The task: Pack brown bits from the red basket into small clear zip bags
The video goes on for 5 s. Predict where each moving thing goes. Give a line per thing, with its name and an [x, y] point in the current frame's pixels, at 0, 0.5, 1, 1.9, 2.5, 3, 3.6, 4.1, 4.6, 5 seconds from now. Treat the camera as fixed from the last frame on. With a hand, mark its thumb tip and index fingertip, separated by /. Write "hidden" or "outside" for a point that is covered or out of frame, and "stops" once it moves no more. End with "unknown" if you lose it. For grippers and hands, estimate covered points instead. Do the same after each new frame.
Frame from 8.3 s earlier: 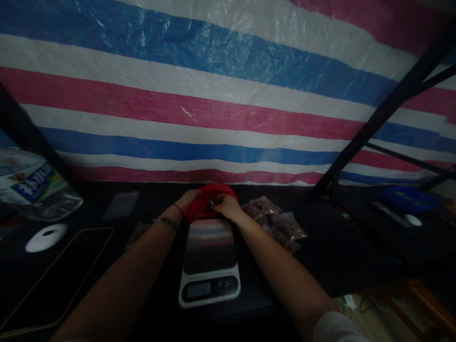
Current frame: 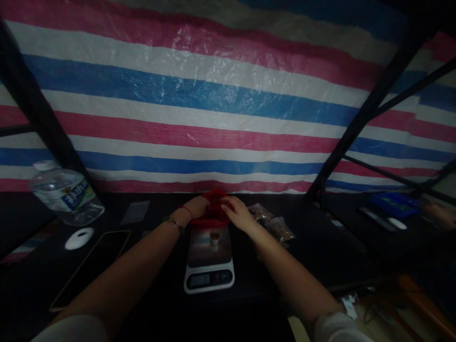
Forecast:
red plastic basket: [212, 208] [210, 206] [208, 206] [200, 207] stops
small clear measuring cup: [214, 238] [214, 238] [214, 238] [214, 238] [214, 238] [214, 238] [214, 235] [217, 216] [210, 220] [210, 217]
small zip bag of brown bits: [146, 237] [146, 237] [146, 237] [162, 244] [156, 231] [176, 211] [179, 219] [190, 221] [195, 226] [191, 222]
right hand: [222, 208]/[219, 203] [218, 206]/[217, 207] [217, 214]/[214, 213] [219, 229]/[218, 217] [233, 210]/[224, 202] [226, 214]/[219, 209] [214, 244]/[210, 233] [214, 225]/[214, 206] [210, 227]/[207, 212] [213, 223]/[211, 206]

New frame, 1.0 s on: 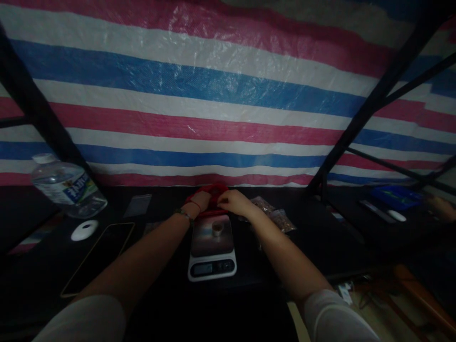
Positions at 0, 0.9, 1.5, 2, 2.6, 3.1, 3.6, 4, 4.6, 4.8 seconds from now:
small clear measuring cup: [217, 230] [217, 230] [217, 230] [217, 230] [216, 227] [219, 208] [212, 212] [212, 209] [210, 230] [209, 227]
small zip bag of brown bits: [151, 229] [166, 233] [160, 222] [179, 202] [183, 209] [194, 212] [199, 217] [195, 213] [178, 215] [178, 217]
right hand: [219, 206]/[216, 206] [221, 221]/[220, 209] [234, 203]/[225, 195] [228, 207]/[221, 202] [216, 235]/[213, 225] [216, 217]/[216, 199] [213, 219]/[209, 204] [215, 215]/[213, 199] [212, 231]/[206, 208] [205, 213]/[198, 202]

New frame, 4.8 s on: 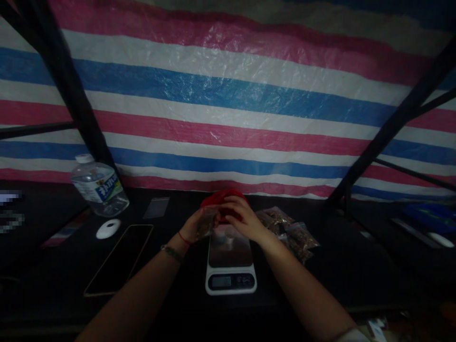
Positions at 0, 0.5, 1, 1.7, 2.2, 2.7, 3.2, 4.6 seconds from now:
small zip bag of brown bits: [207, 221] [221, 208] [225, 212] [224, 216] [225, 218] [225, 220] [225, 221] [236, 204]
left hand: [204, 206]/[221, 210] [221, 214]/[221, 208] [220, 213]/[220, 206] [218, 212]/[219, 211] [219, 213]/[220, 214] [222, 216]/[222, 216] [223, 217]/[224, 217] [216, 211]/[217, 206]
right hand: [226, 220]/[220, 208] [232, 206]/[230, 200] [232, 210]/[229, 208] [232, 211]/[231, 212] [232, 213]/[230, 212] [230, 215]/[229, 216] [229, 217]/[227, 218] [245, 203]/[243, 203]

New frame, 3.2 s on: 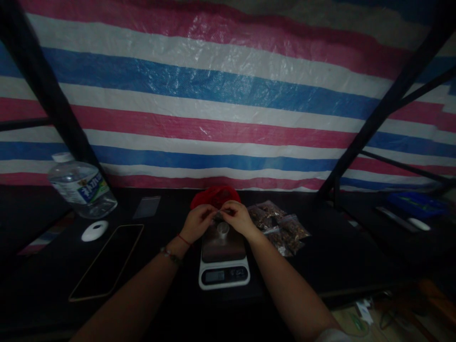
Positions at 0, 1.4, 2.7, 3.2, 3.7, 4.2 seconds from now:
small zip bag of brown bits: [217, 217] [229, 200] hidden hidden hidden hidden
left hand: [216, 213]/[217, 213] [209, 207]/[209, 203] [197, 204]/[200, 204] [197, 203]/[198, 206] [208, 198]/[210, 199] unknown
right hand: [221, 212]/[220, 214] [237, 197]/[235, 198] [242, 207]/[237, 208] [243, 208]/[239, 203] [240, 204]/[235, 203] [242, 194]/[236, 194]

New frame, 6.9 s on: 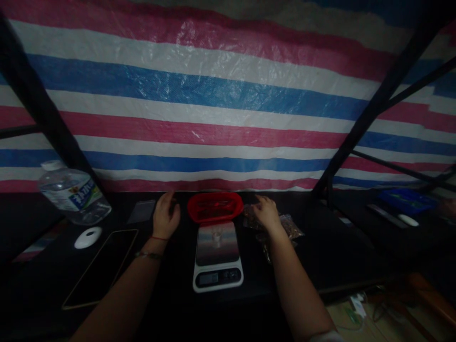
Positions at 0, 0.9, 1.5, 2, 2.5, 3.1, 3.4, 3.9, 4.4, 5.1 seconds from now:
small zip bag of brown bits: hidden [254, 196] [214, 199] [207, 202] [209, 205] [216, 209] [212, 204] [212, 201] [214, 200] [217, 196]
left hand: [179, 206]/[176, 191] [186, 209]/[189, 198] [211, 201]/[212, 201] [214, 211]/[216, 211] [215, 214]/[216, 217] [213, 217]/[214, 222] [207, 212]/[213, 215] [205, 205]/[207, 209] [197, 201]/[199, 202] [197, 203]/[199, 200]
right hand: [254, 206]/[255, 196] [263, 196]/[259, 190] [228, 200]/[226, 197] [217, 215]/[213, 206] [220, 213]/[216, 216] [226, 211]/[223, 214] [227, 206]/[223, 201] [223, 201]/[222, 197] [220, 194]/[217, 191] [226, 190]/[220, 185]

